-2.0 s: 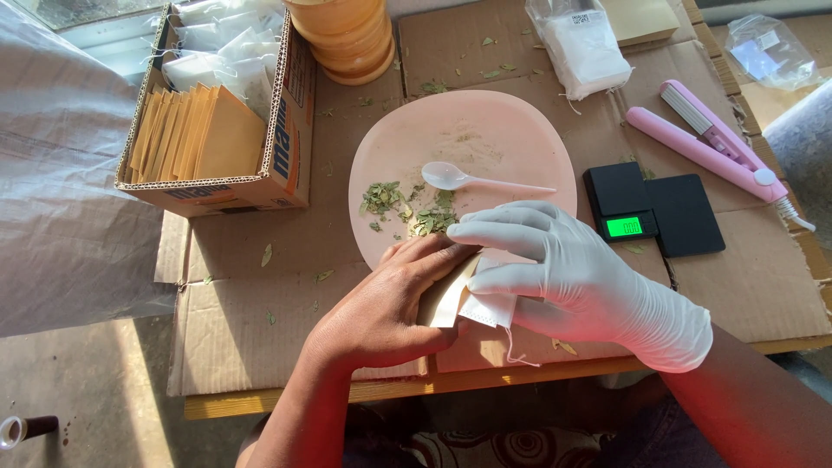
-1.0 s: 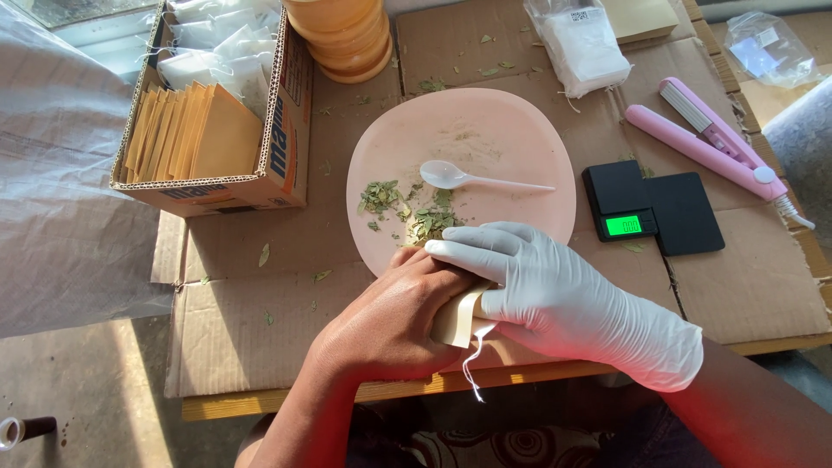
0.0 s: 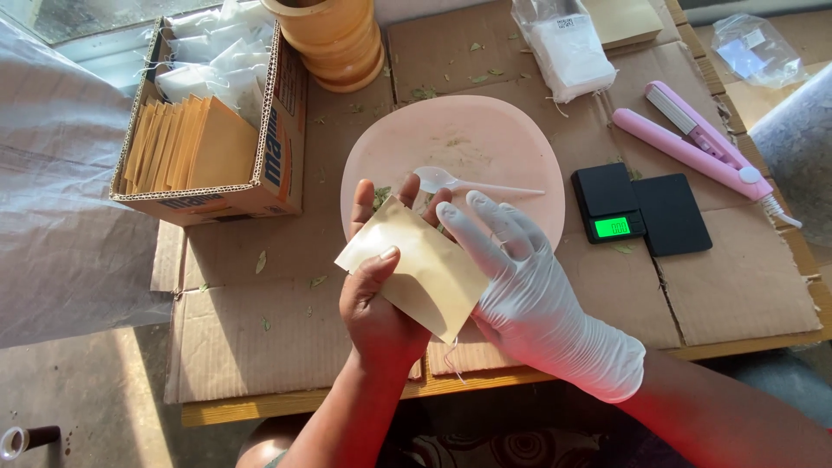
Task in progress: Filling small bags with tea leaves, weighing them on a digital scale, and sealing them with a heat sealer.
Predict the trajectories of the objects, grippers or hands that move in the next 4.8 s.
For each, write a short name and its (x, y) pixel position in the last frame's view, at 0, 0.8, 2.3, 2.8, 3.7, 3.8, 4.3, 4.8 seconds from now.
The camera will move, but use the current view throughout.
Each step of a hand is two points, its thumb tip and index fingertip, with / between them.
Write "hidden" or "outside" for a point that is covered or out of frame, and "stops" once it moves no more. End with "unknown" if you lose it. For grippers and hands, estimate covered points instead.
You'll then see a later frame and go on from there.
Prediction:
tan kraft paper pouch: (416, 268) (410, 263) (410, 260) (410, 257) (410, 262) (408, 263) (389, 248) (397, 250)
left hand: (394, 256)/(367, 184) (361, 238)/(375, 192) (359, 234)/(372, 190) (353, 230)/(373, 192) (366, 233)/(383, 194) (355, 231)/(378, 194) (323, 222)/(350, 189) (341, 226)/(364, 189)
right hand: (455, 284)/(452, 222) (438, 305)/(440, 227) (447, 297)/(447, 231) (447, 292)/(439, 258) (448, 300)/(431, 252) (450, 300)/(444, 281) (461, 298)/(432, 282) (441, 312)/(416, 284)

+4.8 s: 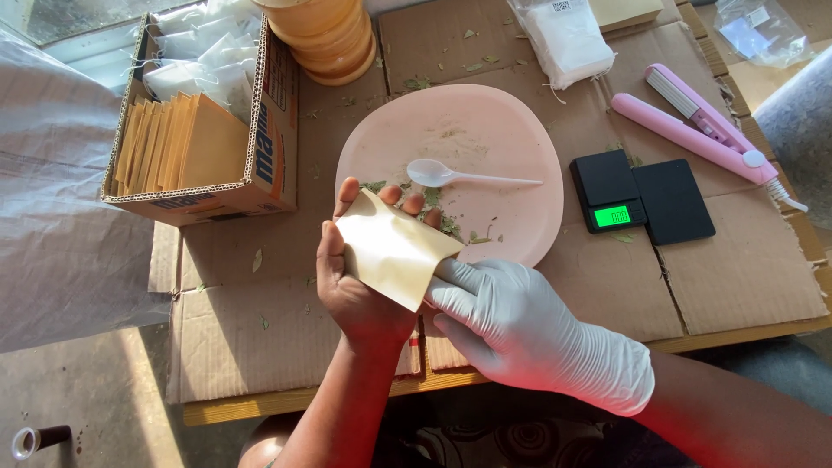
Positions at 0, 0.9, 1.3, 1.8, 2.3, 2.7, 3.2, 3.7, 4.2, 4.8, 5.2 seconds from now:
tan kraft paper pouch: (391, 248) (403, 255) (405, 257) (411, 257) (412, 258) (411, 255) (411, 253) (375, 242) (386, 244) (395, 248) (394, 248)
left hand: (333, 225)/(356, 187) (352, 230)/(369, 184) (352, 228)/(372, 183) (359, 230)/(376, 185) (355, 229)/(377, 186) (354, 230)/(374, 181) (370, 230)/(381, 180) (330, 225)/(342, 180) (343, 228)/(354, 185) (354, 229)/(365, 187) (353, 229)/(365, 185)
right hand: (438, 311)/(411, 282) (430, 323)/(409, 279) (428, 324)/(413, 275) (433, 317)/(411, 275) (437, 316)/(419, 280) (432, 315)/(415, 283) (431, 312)/(421, 283) (448, 291)/(435, 275) (441, 291)/(446, 278) (459, 264)/(458, 266) (451, 270)/(446, 262)

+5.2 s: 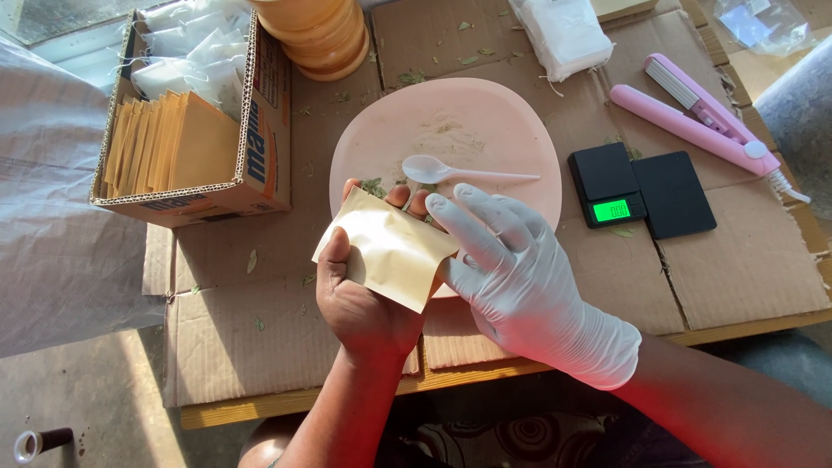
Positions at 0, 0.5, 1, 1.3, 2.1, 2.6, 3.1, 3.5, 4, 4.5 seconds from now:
left hand: (343, 231)/(356, 185) (336, 229)/(347, 186) (334, 229)/(347, 187) (342, 230)/(354, 185) (324, 229)/(338, 186) (325, 228)/(339, 185) (348, 234)/(361, 187) (351, 232)/(362, 189) (333, 230)/(346, 185) (334, 230)/(347, 185)
right hand: (445, 269)/(440, 261) (458, 269)/(440, 264) (451, 282)/(437, 285) (457, 272)/(451, 274) (457, 273)/(431, 265) (464, 276)/(437, 276) (452, 282)/(457, 287) (450, 284)/(457, 285) (460, 272)/(437, 269) (458, 274)/(438, 269)

